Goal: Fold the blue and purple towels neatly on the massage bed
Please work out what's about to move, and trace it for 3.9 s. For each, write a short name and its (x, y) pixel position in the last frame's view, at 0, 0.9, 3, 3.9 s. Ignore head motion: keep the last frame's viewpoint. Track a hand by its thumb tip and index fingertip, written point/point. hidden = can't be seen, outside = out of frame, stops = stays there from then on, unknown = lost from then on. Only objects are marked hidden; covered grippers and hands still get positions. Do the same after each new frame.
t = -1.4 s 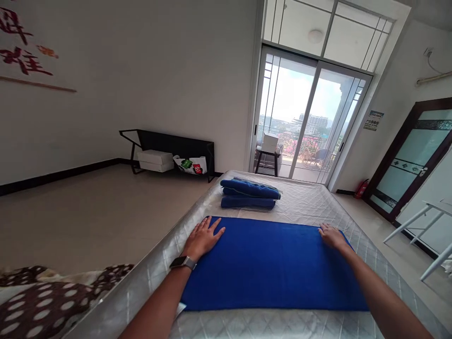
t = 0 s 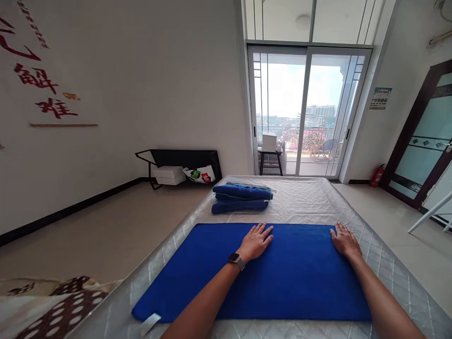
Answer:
blue towel with white tag: (265, 269) (265, 269) (265, 269) (248, 269)
left hand: (271, 235)/(271, 226) (215, 225)/(215, 219) (203, 280)/(208, 265) (379, 315)/(373, 313)

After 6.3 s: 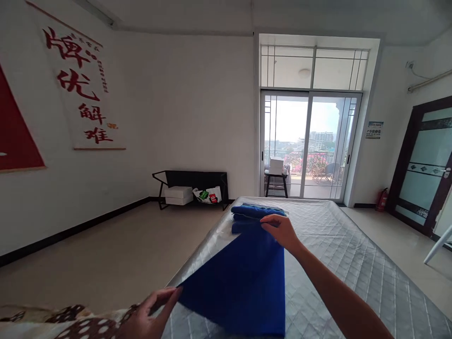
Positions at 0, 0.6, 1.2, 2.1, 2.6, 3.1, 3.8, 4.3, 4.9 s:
blue towel with white tag: (244, 282) (288, 294) (320, 311) (286, 287) (281, 292) (280, 296) (280, 295) stops
left hand: (182, 282)/(180, 287) (220, 221)/(209, 215) (244, 252)/(241, 240) (239, 307)/(243, 308) (234, 328)/(238, 331) unknown
right hand: (261, 224)/(259, 222) (345, 215)/(341, 210) (398, 237)/(378, 232) (265, 263)/(261, 248) (320, 310)/(317, 289) (303, 258)/(307, 248) (302, 259)/(307, 249) (308, 257)/(311, 249) (318, 250)/(315, 244)

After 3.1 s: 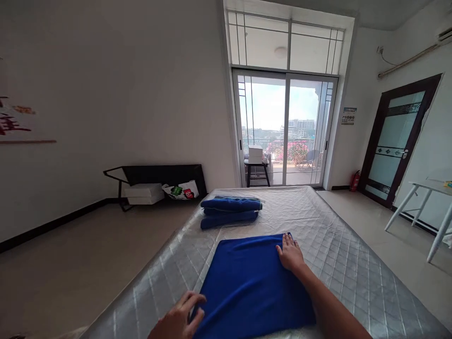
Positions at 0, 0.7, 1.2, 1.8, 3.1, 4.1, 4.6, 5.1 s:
blue towel with white tag: (254, 282) (253, 282) (253, 282) (255, 280) (255, 272) stops
right hand: (277, 243)/(282, 233) (277, 244)/(283, 233) (283, 242)/(286, 233) (293, 233)/(290, 228) (281, 237)/(284, 228) (279, 237)/(283, 228) (280, 237)/(284, 227) (280, 245)/(285, 235)

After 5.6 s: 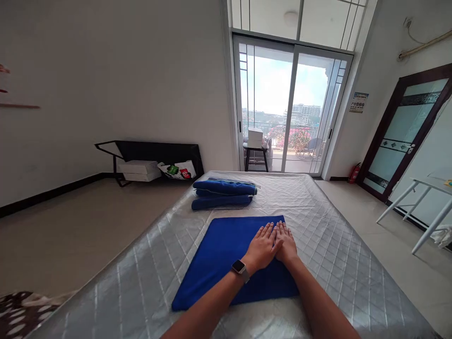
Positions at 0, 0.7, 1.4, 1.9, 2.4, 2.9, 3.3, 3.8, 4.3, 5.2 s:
left hand: (276, 238)/(274, 225) (212, 262)/(210, 244) (230, 256)/(225, 239) (264, 261)/(261, 243) (212, 272)/(205, 251) (237, 260)/(229, 243) (266, 239)/(262, 227) (221, 236)/(213, 225) (221, 237)/(213, 226) (270, 227)/(270, 218)
right hand: (273, 236)/(276, 223) (272, 231)/(278, 221) (275, 260)/(283, 243) (275, 261)/(283, 244) (273, 255)/(281, 239) (270, 234)/(278, 224) (272, 236)/(278, 225) (273, 234)/(279, 224) (270, 224)/(277, 215) (272, 225)/(276, 216)

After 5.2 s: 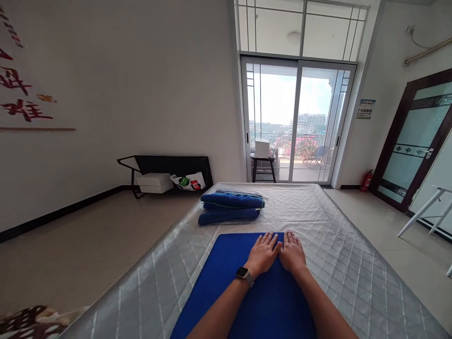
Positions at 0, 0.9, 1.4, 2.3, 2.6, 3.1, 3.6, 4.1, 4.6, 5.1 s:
left hand: (279, 244)/(279, 233) (233, 245)/(225, 235) (232, 246)/(225, 235) (235, 266)/(232, 249) (223, 264)/(214, 250) (224, 261)/(214, 247) (294, 284)/(288, 263) (216, 287)/(216, 268) (217, 288)/(218, 269) (285, 298)/(281, 272)
right hand: (281, 242)/(285, 231) (280, 240)/(287, 230) (280, 254)/(288, 241) (280, 253)/(287, 240) (282, 252)/(289, 239) (289, 285)/(294, 263) (291, 285)/(294, 262) (288, 282)/(295, 261) (283, 289)/(290, 267) (285, 290)/(289, 266)

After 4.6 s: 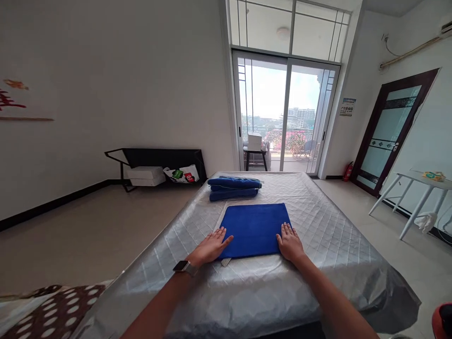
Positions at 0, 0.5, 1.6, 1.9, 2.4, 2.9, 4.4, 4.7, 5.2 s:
left hand: (231, 238)/(228, 229) (278, 238)/(275, 227) (250, 241)/(247, 228) (280, 222)/(278, 215) (239, 221)/(232, 214) (240, 221)/(231, 215) (241, 212)/(233, 207) stops
right hand: (276, 234)/(281, 224) (278, 236)/(281, 224) (270, 220)/(275, 213) (272, 225)/(274, 214) (271, 221)/(275, 213) (271, 209)/(276, 203) (271, 208)/(276, 202) (272, 208)/(276, 202) (272, 215)/(278, 208)

